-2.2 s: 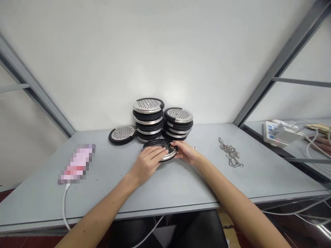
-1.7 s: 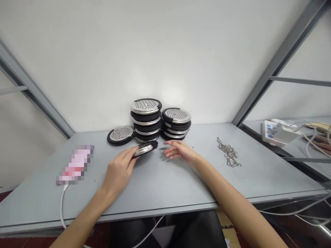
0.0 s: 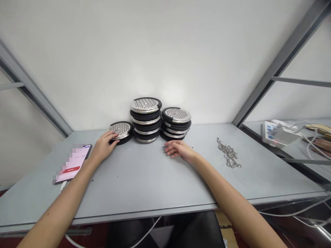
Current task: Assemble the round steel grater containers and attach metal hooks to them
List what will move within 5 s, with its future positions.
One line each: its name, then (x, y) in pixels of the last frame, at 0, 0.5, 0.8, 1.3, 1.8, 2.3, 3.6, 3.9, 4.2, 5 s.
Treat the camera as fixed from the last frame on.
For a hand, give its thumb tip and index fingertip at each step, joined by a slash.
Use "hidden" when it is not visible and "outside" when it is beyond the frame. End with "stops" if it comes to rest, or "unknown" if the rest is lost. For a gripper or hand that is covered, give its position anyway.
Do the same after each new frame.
small metal hook: (192, 147) (192, 147) (192, 147) (192, 147) (192, 147) (184, 142) (187, 148) stops
left hand: (118, 140)/(118, 135) (145, 152)/(149, 150) (155, 148)/(159, 148) (150, 146)/(153, 146) (153, 147)/(154, 150) (154, 147)/(154, 153) stops
right hand: (169, 144)/(165, 145) (169, 144)/(165, 145) (169, 142)/(166, 144) (183, 129)/(179, 130) (190, 138)/(188, 139) (187, 140)/(185, 141) (171, 123)/(175, 119) (168, 122)/(176, 120) (171, 120)/(177, 118) (176, 124)/(177, 118)

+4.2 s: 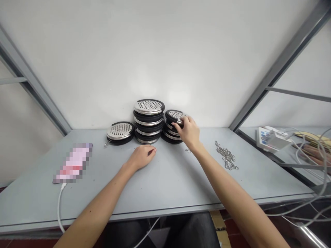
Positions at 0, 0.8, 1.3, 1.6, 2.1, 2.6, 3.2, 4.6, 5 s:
round steel grater container with black rim: (178, 118) (179, 120) (182, 120) (184, 119) (164, 155) (163, 153) (165, 150) (164, 162) (161, 160)
left hand: (155, 150)/(155, 156) (154, 150)/(154, 156) (154, 150)/(153, 157) (154, 149)/(155, 154) (146, 139)/(150, 140) (164, 167)/(167, 153) (159, 148)/(161, 148) (167, 179)/(166, 154) (164, 175)/(164, 153)
right hand: (174, 123)/(179, 121) (178, 127)/(180, 121) (187, 128)/(179, 121) (194, 128)/(186, 120) (178, 162)/(168, 158) (173, 162)/(166, 154) (180, 150)/(178, 142) (192, 143)/(188, 143) (188, 150)/(188, 151)

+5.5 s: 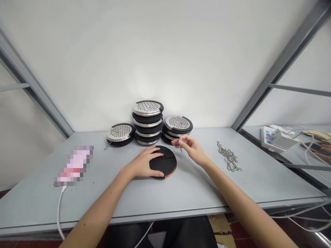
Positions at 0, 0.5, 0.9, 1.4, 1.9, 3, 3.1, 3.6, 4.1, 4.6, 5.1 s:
round steel grater container with black rim: (161, 162) (161, 161) (161, 161) (161, 162) (161, 162) (159, 162) (159, 162) (164, 160) (169, 169) (168, 166) (169, 171)
small metal hook: (180, 145) (172, 147) (172, 146) (173, 145) (172, 145) (172, 147) (172, 146) (170, 146) (168, 149) (166, 147) (163, 151)
left hand: (163, 177)/(164, 155) (162, 177)/(164, 155) (163, 176)/(164, 154) (162, 176)/(164, 154) (163, 176)/(164, 154) (162, 168)/(161, 153) (158, 176)/(160, 154) (171, 179)/(164, 158) (164, 191)/(167, 162) (166, 187)/(164, 162) (162, 161)/(163, 156)
right hand: (179, 141)/(179, 143) (171, 145)/(167, 142) (172, 145)/(171, 138) (175, 146)/(170, 139) (173, 143)/(171, 143) (172, 146)/(170, 144) (172, 146)/(170, 144) (171, 146)/(169, 146) (171, 148)/(167, 147) (170, 147)/(166, 146) (168, 151)/(163, 151)

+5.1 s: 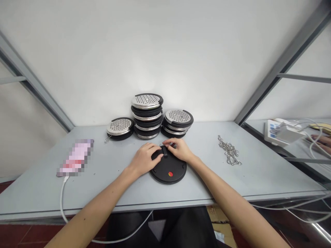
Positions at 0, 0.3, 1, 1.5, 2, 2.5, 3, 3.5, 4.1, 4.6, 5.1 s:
left hand: (161, 154)/(162, 150) (160, 153)/(162, 146) (160, 154)/(164, 145) (161, 154)/(164, 145) (161, 153)/(165, 145) (161, 154)/(164, 145) (161, 154)/(164, 146) (161, 154)/(165, 147) (161, 154)/(165, 147) (162, 154)/(166, 146) (162, 153)/(164, 141)

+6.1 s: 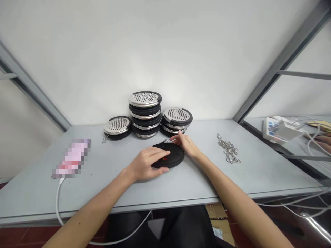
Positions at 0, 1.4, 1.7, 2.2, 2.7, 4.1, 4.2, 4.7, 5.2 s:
round steel grater container with black rim: (167, 155) (167, 151) (170, 158) (167, 150) (135, 140) (116, 121) stops
small metal hook: (165, 141) hidden hidden hidden (158, 141) hidden hidden hidden hidden
left hand: (166, 169)/(170, 153) (159, 168)/(165, 153) (167, 183)/(178, 163) (164, 167)/(171, 150) (121, 143)/(128, 134) (118, 131)/(120, 123) stops
right hand: (178, 131)/(169, 141) (172, 136)/(168, 143) (172, 139)/(171, 146) (175, 134)/(169, 141) (175, 133)/(169, 140) (171, 137)/(167, 143) stops

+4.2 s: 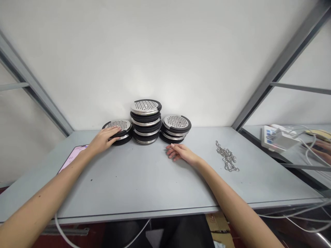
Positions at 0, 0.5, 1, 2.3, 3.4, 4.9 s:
left hand: (119, 138)/(121, 129) (121, 137)/(123, 129) (120, 137)/(122, 130) (121, 138)/(123, 130) (153, 156)/(157, 157) (148, 154)/(151, 155)
right hand: (170, 144)/(167, 149) (170, 145)/(166, 149) (170, 145)/(166, 149) (169, 147)/(166, 150) (168, 148)/(166, 149) (181, 132)/(184, 123)

